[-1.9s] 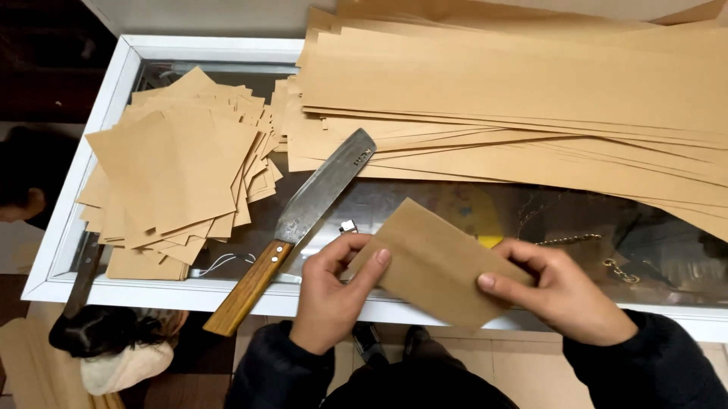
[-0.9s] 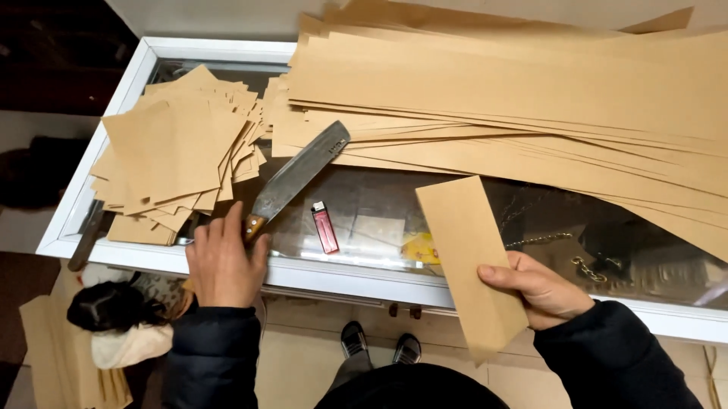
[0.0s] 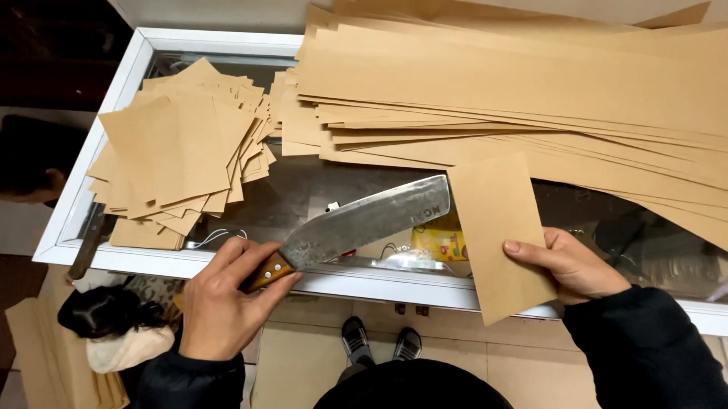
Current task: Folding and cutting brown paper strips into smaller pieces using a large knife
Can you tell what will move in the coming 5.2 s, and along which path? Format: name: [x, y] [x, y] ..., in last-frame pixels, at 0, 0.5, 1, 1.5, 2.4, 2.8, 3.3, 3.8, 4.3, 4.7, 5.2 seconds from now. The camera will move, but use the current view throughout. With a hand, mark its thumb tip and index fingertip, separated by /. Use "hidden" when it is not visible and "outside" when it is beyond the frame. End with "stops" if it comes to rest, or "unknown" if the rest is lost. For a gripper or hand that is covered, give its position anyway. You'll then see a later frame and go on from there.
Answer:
large knife with wooden handle: [318, 241] [322, 239] [381, 227] [381, 226] [340, 244] [381, 234] [343, 245] [374, 241] [344, 246] [349, 252] [357, 251]
short folded brown paper: [500, 239] [488, 233] [449, 246] [451, 248] [477, 242] [449, 247] [467, 248] [446, 256] [465, 261] [457, 264] [451, 270]
left hand: [298, 274]/[281, 247] [305, 273]/[284, 244] [368, 255]/[349, 229] [371, 254]/[350, 227] [322, 275]/[300, 240] [365, 260]/[346, 231] [327, 277]/[307, 241] [360, 270]/[341, 236] [329, 276]/[310, 240] [334, 281]/[316, 247] [339, 278]/[320, 241]
right hand: [511, 248]/[498, 253] [496, 247]/[486, 246] [459, 261]/[453, 262] [461, 266]/[451, 264] [488, 258]/[480, 259] [460, 268]/[451, 267] [479, 266]/[468, 267] [458, 275]/[446, 274] [477, 277]/[464, 276] [466, 280]/[458, 279] [460, 286]/[451, 285]

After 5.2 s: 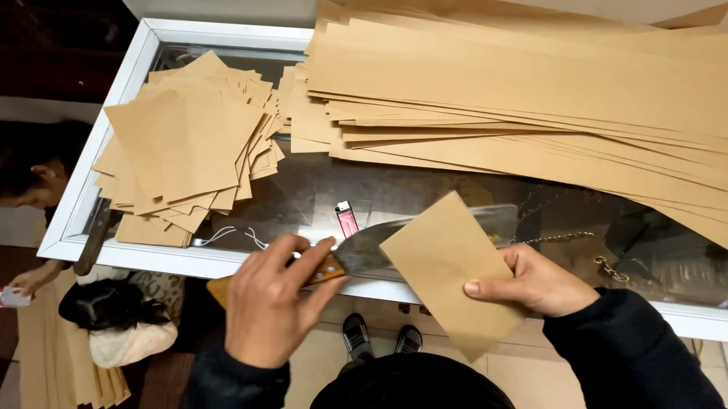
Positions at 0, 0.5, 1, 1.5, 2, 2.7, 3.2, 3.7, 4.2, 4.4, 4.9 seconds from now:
large knife with wooden handle: [364, 254] [344, 257] [370, 251] [309, 231] [284, 195] [294, 189] stops
short folded brown paper: [458, 274] [464, 276] [451, 286] [460, 293] [464, 249] [430, 226] [291, 180] [198, 139] stops
left hand: [345, 281]/[326, 243] [326, 287]/[309, 250] [350, 275]/[336, 242] [292, 266]/[272, 227] [282, 230]/[253, 209] [379, 267]/[342, 204] [255, 218]/[219, 169] [182, 175]/[155, 151] [264, 228]/[239, 195] [281, 238]/[262, 200] [279, 236]/[264, 206]
right hand: [468, 290]/[457, 289] [474, 292]/[468, 292] [462, 301]/[460, 300] [468, 306]/[497, 308] [474, 258]/[464, 262] [443, 231]/[421, 236] [399, 234]/[374, 232] [399, 232]/[378, 230] [433, 199]/[425, 185] [452, 143]/[455, 119] [456, 104]/[459, 100]

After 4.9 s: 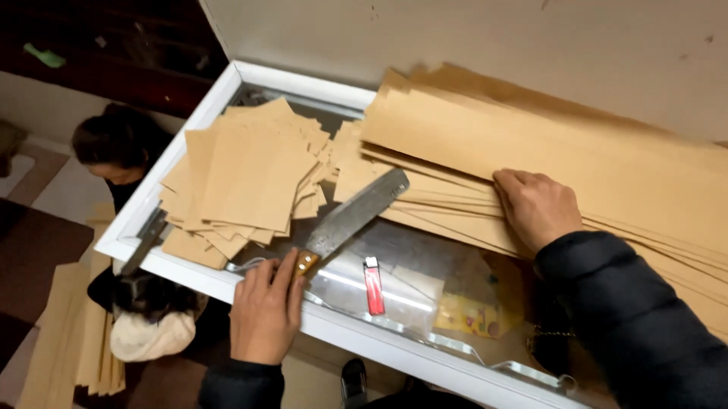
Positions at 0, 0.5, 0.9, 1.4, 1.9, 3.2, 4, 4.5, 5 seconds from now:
large knife with wooden handle: [322, 241] [332, 239] [399, 249] stops
long brown paper strip: [557, 165] [563, 160] [559, 160] [555, 159] [552, 167] [379, 286] [418, 275] [538, 305] [527, 321]
left hand: [302, 281]/[295, 250] [342, 281]/[336, 256] [366, 289]/[370, 266] [335, 283]/[334, 263] [310, 288]/[313, 269] [299, 304]/[272, 262] [238, 237]/[235, 256] [480, 285]/[497, 231] [546, 375]/[588, 332]
right hand: [495, 187]/[500, 183] [501, 179]/[512, 183] [470, 173]/[467, 176] [480, 159]/[475, 156] [463, 171]/[481, 169] [462, 292]/[464, 210] [675, 345]/[717, 367] [680, 360]/[684, 381] [640, 371]/[623, 377]

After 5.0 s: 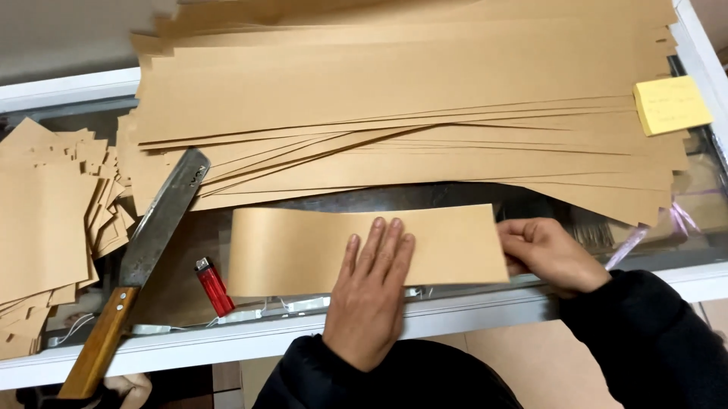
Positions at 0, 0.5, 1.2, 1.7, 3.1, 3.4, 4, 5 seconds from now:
long brown paper strip: [366, 247] [365, 248] [363, 249] [362, 249] [423, 242] [423, 242] [400, 245] [399, 245]
red lighter: [214, 287] [214, 287] [214, 287] [214, 287] [214, 287] [214, 287] [214, 287] [232, 270]
left hand: [395, 289]/[411, 235] [420, 275]/[414, 234] [422, 277]/[416, 238] [422, 279]/[417, 241] [303, 297]/[302, 257] [310, 306]/[300, 257] [313, 305]/[299, 254] [236, 294]/[212, 250]
right hand: [491, 237]/[482, 247] [494, 227]/[477, 242] [479, 245]/[489, 252] [478, 247]/[489, 252] [537, 223]/[568, 234] [538, 222]/[569, 234] [344, 266]/[339, 250] [298, 277]/[299, 247]

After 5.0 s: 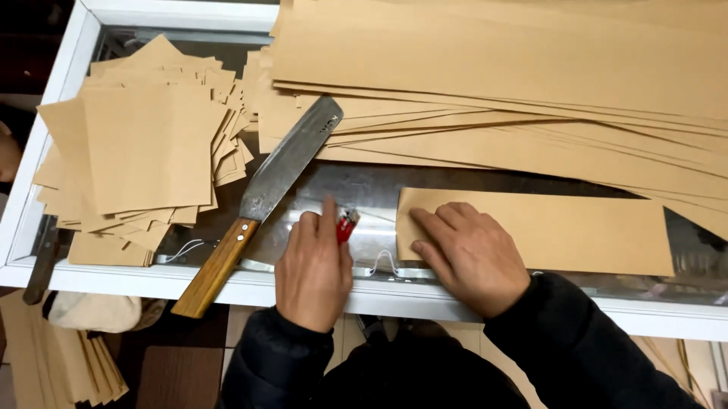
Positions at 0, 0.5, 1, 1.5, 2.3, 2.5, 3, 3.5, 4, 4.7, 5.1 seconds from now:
long brown paper strip: [532, 231] [536, 229] [532, 232] [534, 231] [533, 230] [531, 229] [538, 232] [528, 226] [495, 231] [414, 284] [419, 272]
red lighter: [345, 225] [401, 214] [403, 176] [400, 190] [399, 240] [397, 192] [409, 220] [351, 247] [331, 270] stops
left hand: [343, 249]/[329, 201] [396, 226]/[404, 203] [396, 185]/[392, 173] [392, 198]/[397, 182] [390, 250]/[397, 227] [388, 203]/[387, 180] [397, 232]/[399, 210] [339, 240]/[323, 213] [320, 256]/[305, 221] [377, 337]/[376, 312] [387, 344]/[390, 321]
right hand: [415, 243]/[412, 215] [411, 270]/[406, 236] [408, 275]/[406, 234] [418, 255]/[412, 225] [421, 253]/[413, 230] [420, 255]/[408, 226] [429, 259]/[412, 231] [490, 233]/[502, 183] [478, 237]/[508, 187] [419, 279]/[454, 235] [434, 283]/[429, 269]

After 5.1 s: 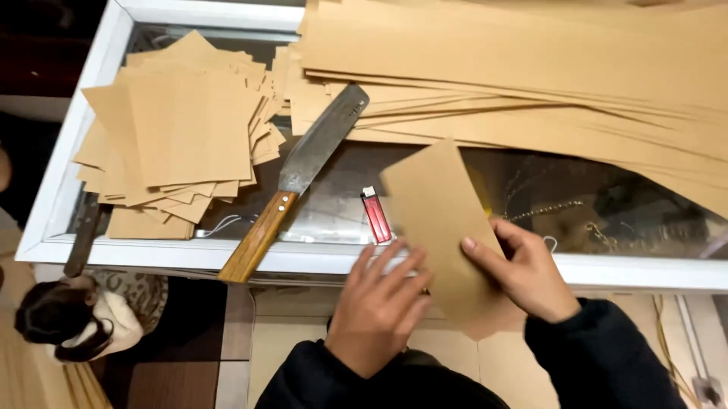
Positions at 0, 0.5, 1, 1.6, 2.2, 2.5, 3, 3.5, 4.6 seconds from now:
large knife with wooden handle: [296, 177] [296, 177] [292, 182] [323, 229] [323, 230] [324, 232] [322, 240] [322, 243] [373, 236]
long brown paper strip: [449, 236] [445, 259] [486, 227] [506, 230] [508, 227] [506, 227] [506, 225] [506, 226] [475, 228]
left hand: [429, 297]/[431, 275] [399, 224]/[397, 244] [289, 223]/[265, 198] [301, 266]/[280, 239] [303, 267]/[283, 241] [304, 270]/[283, 242] [302, 277]/[281, 246] [301, 281]/[282, 249] [352, 271]/[328, 239]
right hand: [466, 243]/[457, 235] [454, 275]/[438, 277] [500, 230]/[490, 244] [515, 215]/[502, 227] [518, 213]/[505, 226] [516, 215]/[504, 229] [518, 216]/[507, 231] [519, 220]/[512, 235] [485, 231]/[475, 241]

